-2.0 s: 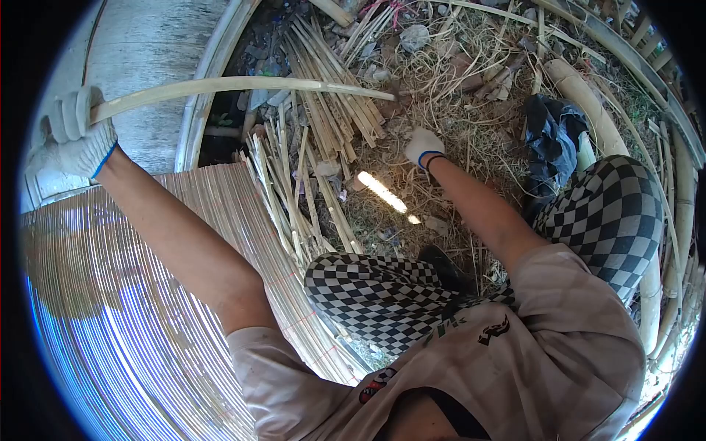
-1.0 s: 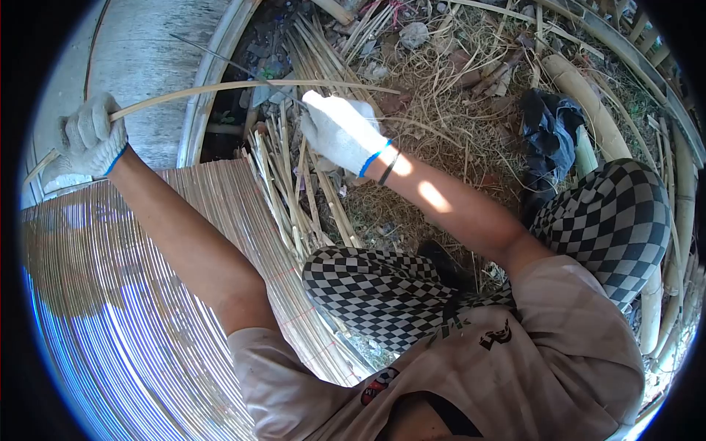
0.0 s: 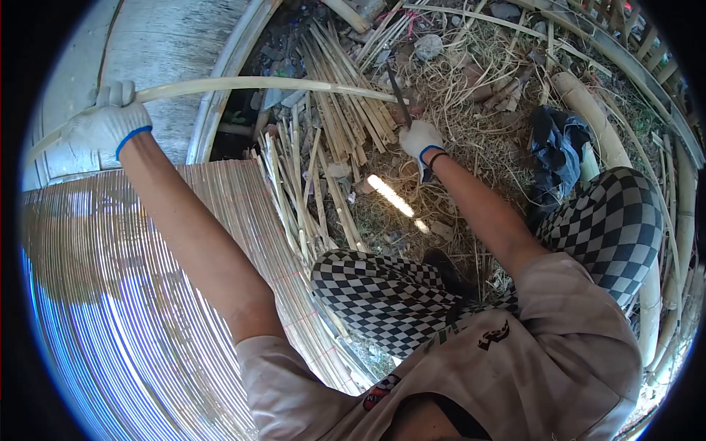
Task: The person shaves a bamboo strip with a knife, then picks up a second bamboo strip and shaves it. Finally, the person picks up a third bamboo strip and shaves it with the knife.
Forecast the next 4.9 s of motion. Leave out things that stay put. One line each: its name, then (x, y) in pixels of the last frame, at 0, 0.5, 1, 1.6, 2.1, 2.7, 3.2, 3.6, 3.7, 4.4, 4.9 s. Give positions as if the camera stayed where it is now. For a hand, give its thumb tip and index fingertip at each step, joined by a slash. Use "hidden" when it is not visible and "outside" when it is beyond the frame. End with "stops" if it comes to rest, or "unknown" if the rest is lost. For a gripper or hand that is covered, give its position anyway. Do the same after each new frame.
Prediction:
long dark-bladed knife: (402, 106) (370, 102) (344, 95) (259, 114) (310, 81) (296, 96) (333, 101) (318, 91) (296, 86) (274, 86) (325, 86)
thin flat bamboo strip: (199, 85) (184, 94) (195, 92) (187, 90) (199, 87) (200, 114) (201, 108) (204, 106) (206, 101) (205, 93) (213, 98)
left hand: (57, 137)/(97, 98) (66, 147)/(108, 118) (80, 152)/(130, 113) (81, 136)/(130, 109) (85, 122)/(134, 108) (88, 162)/(132, 140) (86, 158)/(134, 137) (91, 148)/(135, 132) (89, 146)/(134, 128) (110, 105)/(136, 102) (109, 117)/(137, 106)
right hand: (403, 131)/(413, 137) (373, 107)/(369, 121) (352, 101)/(354, 114) (279, 128)/(289, 162) (337, 119)/(341, 112) (329, 132)/(337, 128) (354, 127)/(358, 122) (343, 122)/(347, 116) (332, 116)/(335, 111) (309, 111)/(314, 103) (354, 118)/(359, 114)

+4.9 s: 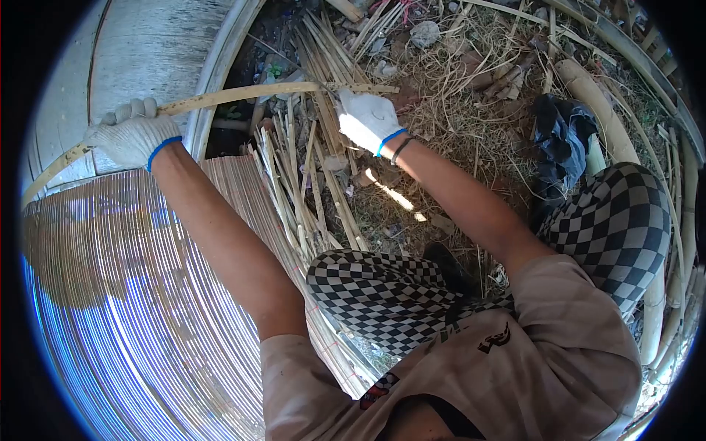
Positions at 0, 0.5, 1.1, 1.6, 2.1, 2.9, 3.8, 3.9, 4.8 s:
long dark-bladed knife: (314, 79) (409, 100) (391, 92) (401, 146) stops
thin flat bamboo strip: (193, 104) (182, 128) (168, 144) (229, 116) (285, 120) (296, 124) (295, 130) (293, 133) (307, 102)
left hand: (91, 135)/(117, 122) (95, 167)/(119, 156) (75, 173)/(88, 161) (252, 144)/(260, 117) (353, 126)/(356, 120) (325, 128)/(334, 122) (328, 124)/(336, 124) (316, 127)/(322, 123) (346, 137)/(344, 132)
right hand: (345, 113)/(350, 108) (414, 124)/(418, 123) (356, 137)/(357, 117) (382, 181)/(387, 176) (438, 176)/(443, 179) (435, 172)/(451, 194) (414, 177)/(433, 198) (414, 180)/(434, 200) (422, 169)/(437, 196)

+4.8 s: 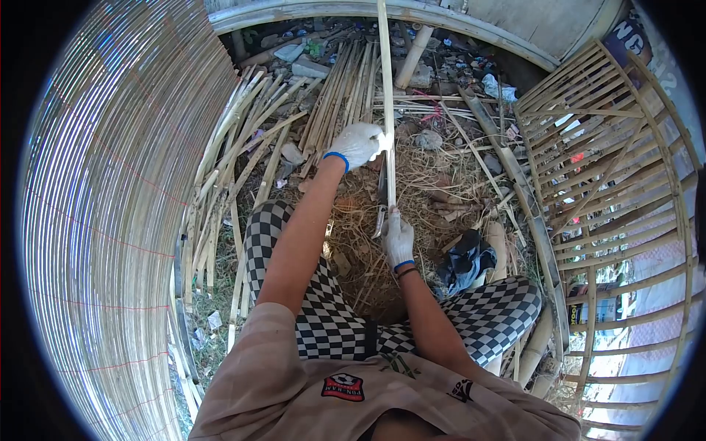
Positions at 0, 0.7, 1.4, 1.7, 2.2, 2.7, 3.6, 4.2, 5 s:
thin flat bamboo strip: (388, 99) (379, 93) (398, 94) (406, 93) (397, 92) (426, 98) (416, 97) (368, 74) (310, 124)
left hand: (381, 142)/(378, 138) (369, 97)/(370, 94) (365, 99)/(369, 101) (384, 109)/(383, 108) (392, 112)/(392, 112) (400, 128)/(405, 129) (414, 138)/(410, 137) (344, 50)/(339, 47) (262, 100)/(235, 105)
right hand: (396, 207)/(386, 233) (394, 211)/(386, 235) (401, 210)/(391, 234) (404, 209)/(394, 232) (401, 211)/(390, 236) (412, 206)/(399, 228) (405, 205)/(391, 230) (388, 217)/(381, 239) (352, 249)/(358, 259)

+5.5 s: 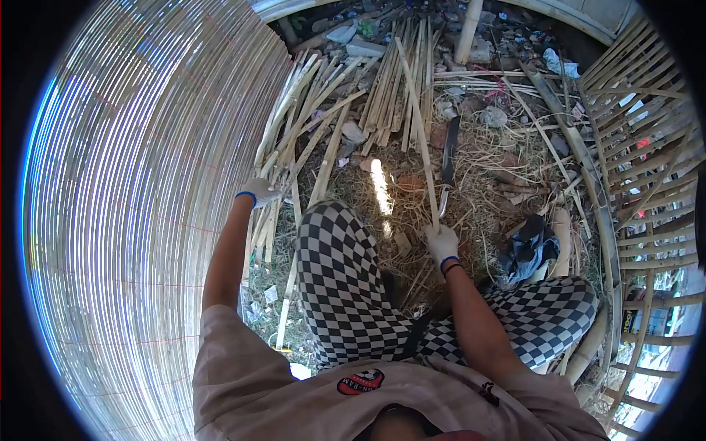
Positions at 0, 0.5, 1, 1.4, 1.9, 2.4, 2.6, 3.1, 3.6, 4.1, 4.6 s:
thin flat bamboo strip: (420, 127) (415, 87) (414, 95) (417, 90) (410, 74) (409, 84) stops
bamboo strip with knobby nodes: (309, 110) (309, 110) (309, 110) (309, 110) (309, 110) (309, 110) (309, 110) (313, 106) (313, 104) (330, 51) (348, 38)
left hand: (279, 196)/(269, 190) (288, 161)/(278, 155) (287, 163)/(274, 147) (285, 165)/(274, 149) (285, 163)/(274, 149) (291, 163)/(272, 150) (290, 164)/(273, 150) (291, 164)/(274, 150) (282, 162)/(274, 152) (297, 128)/(293, 126) (367, 7)/(377, 14)
right hand: (429, 226)/(429, 231) (407, 145)/(415, 144) (399, 166)/(409, 158) (411, 143)/(420, 144) (398, 99)/(404, 105) (414, 91)/(418, 86) (414, 99)/(419, 94) (424, 93)/(426, 93) (535, 90)/(539, 89) (483, 169)/(500, 150) (449, 165)/(453, 142)

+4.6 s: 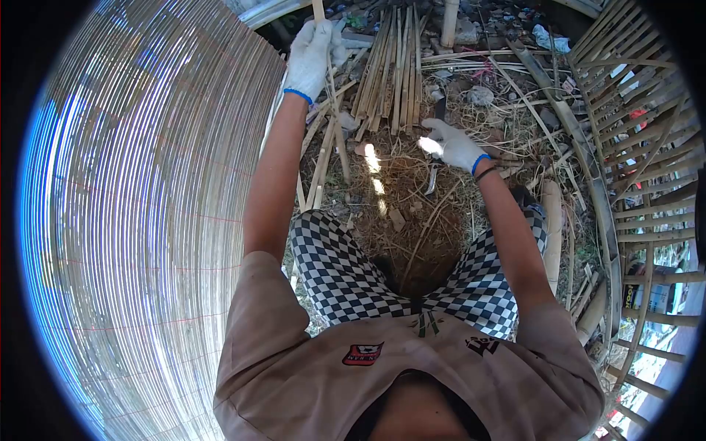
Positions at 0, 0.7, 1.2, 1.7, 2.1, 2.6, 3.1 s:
long dark-bladed knife: (438, 127) (438, 127) (434, 138) (444, 136) (482, 92) (486, 96) (444, 11)
bamboo strip with knobby nodes: (323, 44) (295, 36) (254, 38) (268, 15) (321, 0) outside outside
left hand: (324, 24)/(335, 27) outside (200, 12)/(242, 20) outside/(298, 18) outside outside unknown
right hand: (419, 145)/(427, 124) (444, 137)/(447, 132) (427, 175)/(435, 175) (441, 162)/(442, 168) (477, 128)/(484, 135) (490, 149)/(481, 148) (427, 76)/(437, 67)

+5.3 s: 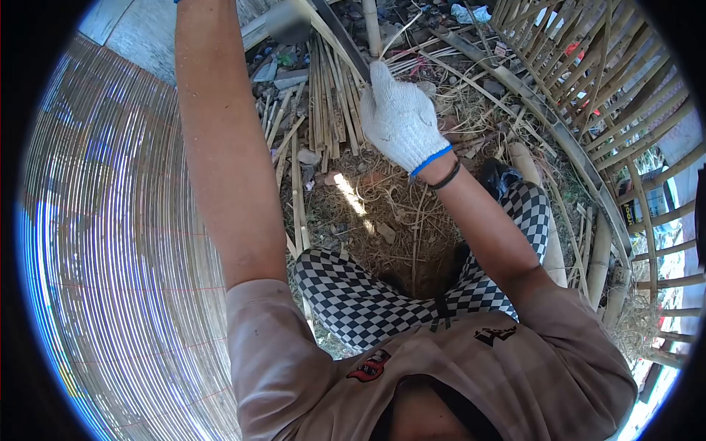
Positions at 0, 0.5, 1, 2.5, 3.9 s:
long dark-bladed knife: hidden hidden (372, 77) (397, 123) (373, 82)
bamboo strip with knobby nodes: hidden hidden (305, 16) (264, 67) (283, 20)

